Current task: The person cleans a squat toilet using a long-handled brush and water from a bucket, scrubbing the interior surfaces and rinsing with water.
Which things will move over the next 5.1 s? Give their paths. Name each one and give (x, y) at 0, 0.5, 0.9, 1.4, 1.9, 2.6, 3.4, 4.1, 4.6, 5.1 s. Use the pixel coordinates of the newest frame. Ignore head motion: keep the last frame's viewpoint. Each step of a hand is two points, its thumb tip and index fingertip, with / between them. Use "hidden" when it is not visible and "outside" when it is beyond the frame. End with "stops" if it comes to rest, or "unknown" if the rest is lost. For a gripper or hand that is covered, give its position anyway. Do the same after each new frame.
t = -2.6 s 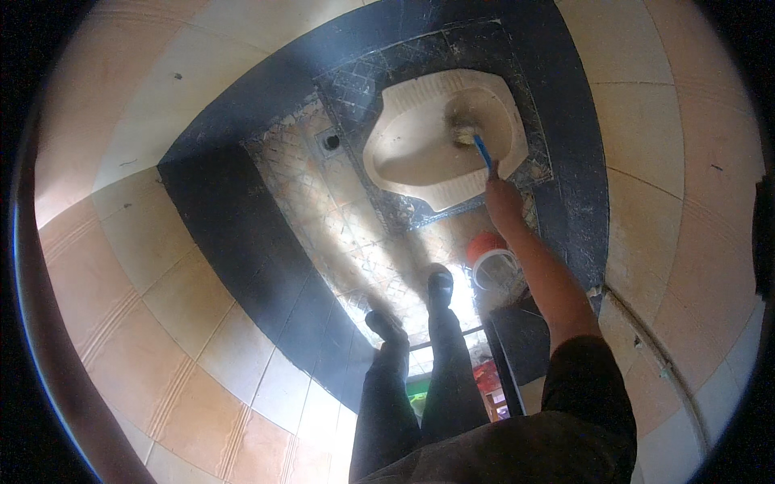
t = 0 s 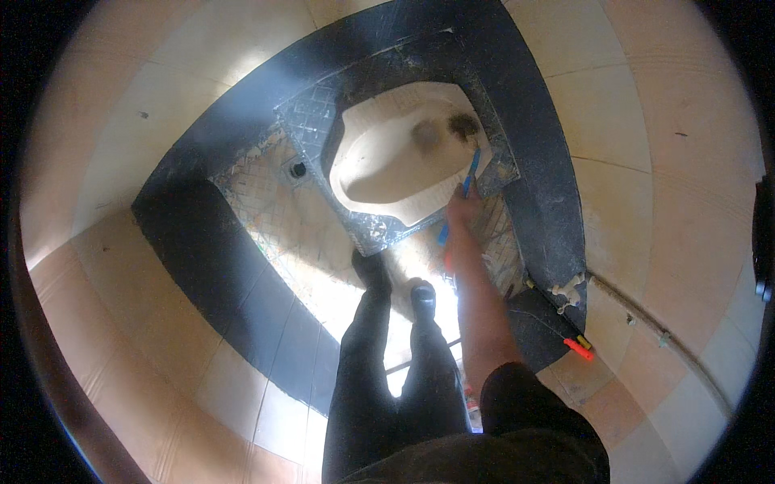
blue-handled toilet brush: (469, 179) (473, 154) (458, 139) (464, 201) (465, 165) (434, 159) (386, 162) (351, 164) (338, 161) (323, 171)
right hand: (456, 180)/(468, 173) (471, 150)/(477, 139) (455, 161)/(463, 140) (465, 246)/(464, 247) (470, 199)/(471, 197) (443, 314)/(462, 296) (452, 355)/(463, 344) (455, 357)/(463, 350) stops

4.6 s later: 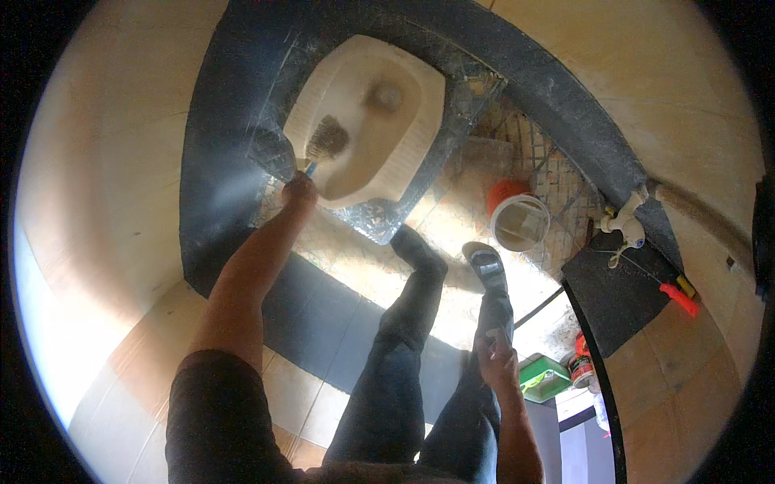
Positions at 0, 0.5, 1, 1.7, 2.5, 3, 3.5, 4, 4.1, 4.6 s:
blue-handled toilet brush: (304, 178) (303, 190) (300, 133) (318, 127) (289, 215) (352, 310) (411, 355) (410, 372) (411, 376) (478, 352)
left hand: (311, 184)/(304, 175) (313, 183)/(306, 187) (318, 135)/(312, 145) (325, 129)/(319, 126) (289, 200)/(291, 210) (341, 303)/(354, 311) (405, 352)/(416, 357) (405, 367)/(415, 372) (406, 368)/(415, 373) (469, 344)/(478, 345)
right hand: (482, 343)/(492, 334) (487, 342)/(496, 334) (484, 342)/(492, 337) (494, 341)/(502, 339) (511, 319)/(523, 313) (539, 242)/(556, 239) (537, 221)/(542, 214) (533, 222)/(549, 219) (528, 226)/(547, 212) (525, 209)/(529, 194)

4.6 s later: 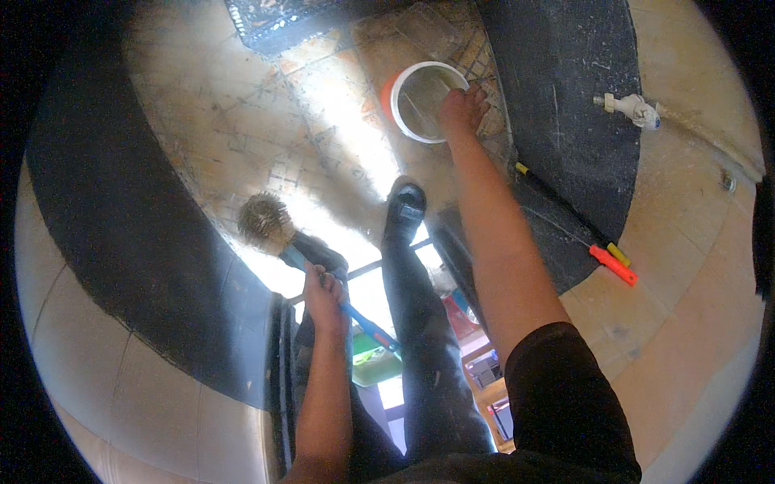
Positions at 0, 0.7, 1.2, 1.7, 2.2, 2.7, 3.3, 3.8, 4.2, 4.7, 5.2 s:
blue-handled toilet brush: (320, 281) (336, 259) (331, 249) (325, 251) (321, 241) (322, 243) (319, 240) (318, 240) (308, 245) (313, 236) (302, 246)
orange bucket with white rim: (427, 102) (427, 102) (427, 104) (430, 48) outside outside outside outside outside outside outside
clear plastic container: (432, 102) (499, 105) (484, 108) stops
left hand: (306, 263)/(322, 268) (324, 243)/(340, 250) (326, 239)/(340, 246) (314, 236)/(333, 245) (308, 229)/(328, 237) (308, 228)/(328, 237) (305, 224)/(326, 233) (305, 227)/(326, 235) (295, 234)/(313, 241) (300, 221)/(320, 230) (288, 232)/(305, 243)
right hand: (446, 105)/(456, 94) (518, 117)/(524, 106) (447, 127)/(452, 122) (477, 72)/(475, 70) outside outside outside outside outside outside outside

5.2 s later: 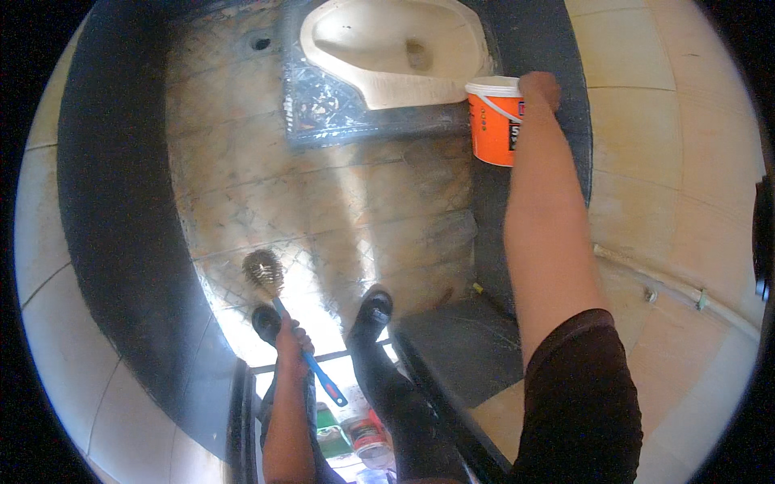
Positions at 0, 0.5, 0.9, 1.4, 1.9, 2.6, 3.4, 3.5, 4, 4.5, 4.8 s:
blue-handled toilet brush: (293, 328) (296, 320) (286, 320) (290, 323) (290, 324) (290, 324) (284, 321) (295, 319) (324, 324) (477, 188) (443, 66)
orange bucket with white rim: (496, 120) (509, 137) (548, 119) (512, 98) (495, 110) (520, 21) (433, 207) (431, 219) (422, 217) stops
left hand: (284, 313)/(296, 325) (288, 305)/(301, 317) (282, 304)/(295, 316) (281, 305)/(293, 318) (280, 306)/(296, 318) (282, 306)/(295, 319) (282, 303)/(295, 316) (289, 301)/(301, 315) (306, 302)/(322, 327) (462, 189)/(460, 215) (279, 221)/(297, 233)
right hand: (532, 80)/(537, 86) (546, 127)/(544, 132) (584, 72)/(586, 76) (560, 108)/(556, 111) (512, 61)/(518, 63) outside (471, 226)/(482, 218) (455, 245)/(467, 241) (407, 263)/(410, 260) (493, 286)/(485, 258) (434, 65)/(432, 63)

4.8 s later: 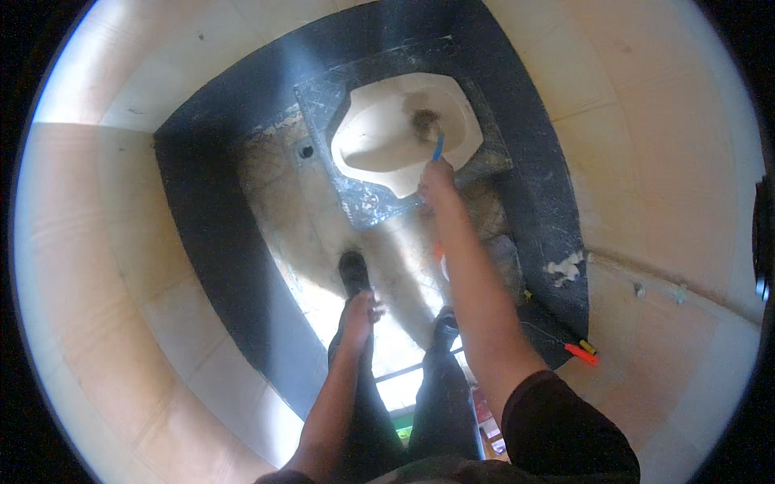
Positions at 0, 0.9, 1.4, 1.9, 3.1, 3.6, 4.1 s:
blue-handled toilet brush: (436, 157) (437, 141) (434, 157) (417, 135) (454, 157) (434, 170) (431, 180)
left hand: (361, 293)/(373, 294) (301, 311)/(316, 318) (297, 310)/(311, 319) (303, 317)/(315, 326) (301, 323)/(311, 331) (304, 321)/(315, 328) (299, 324)/(312, 331)
right hand: (429, 163)/(429, 156) (430, 163)/(439, 146) (424, 181)/(436, 163) (424, 123)/(422, 127) (457, 187)/(459, 167) (437, 208)/(440, 185) (449, 206)/(443, 185)

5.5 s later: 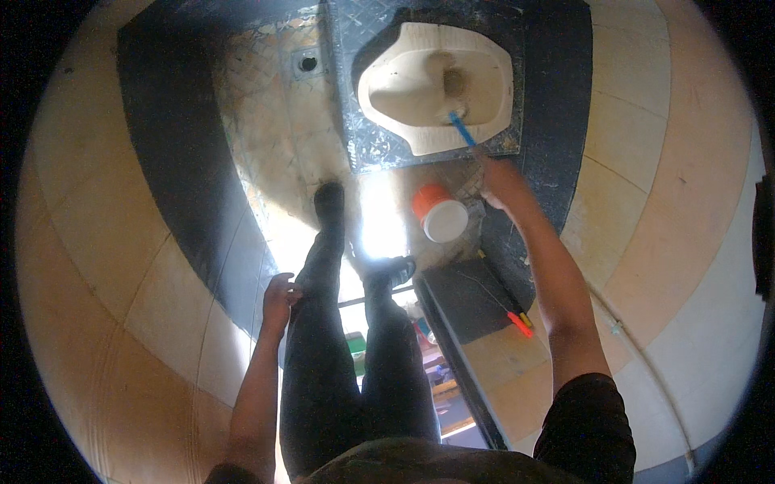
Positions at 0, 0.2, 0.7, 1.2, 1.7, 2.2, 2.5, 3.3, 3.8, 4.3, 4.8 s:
blue-handled toilet brush: (473, 145) (481, 146) (475, 157) (458, 156) (475, 163) (471, 160) (466, 146) (469, 131) (472, 123) (459, 107) (468, 112)
left hand: (286, 277)/(294, 275) (377, 226)/(380, 223) (473, 137)/(478, 145) (460, 145)/(454, 144) (472, 144)/(465, 145) (464, 137)/(467, 144) (458, 149)/(449, 149) (467, 132)/(465, 133) (432, 190)/(429, 178) (320, 252)/(328, 244) (324, 272)/(339, 264)
right hand: (485, 185)/(477, 154) (483, 184)/(477, 154) (481, 182)/(480, 155) (474, 196)/(469, 172) (489, 183)/(479, 162) (505, 205)/(504, 185) (501, 180)/(501, 167) (470, 128)/(475, 138) (472, 107)/(471, 114) (443, 108)/(447, 112) (453, 106)/(454, 104)

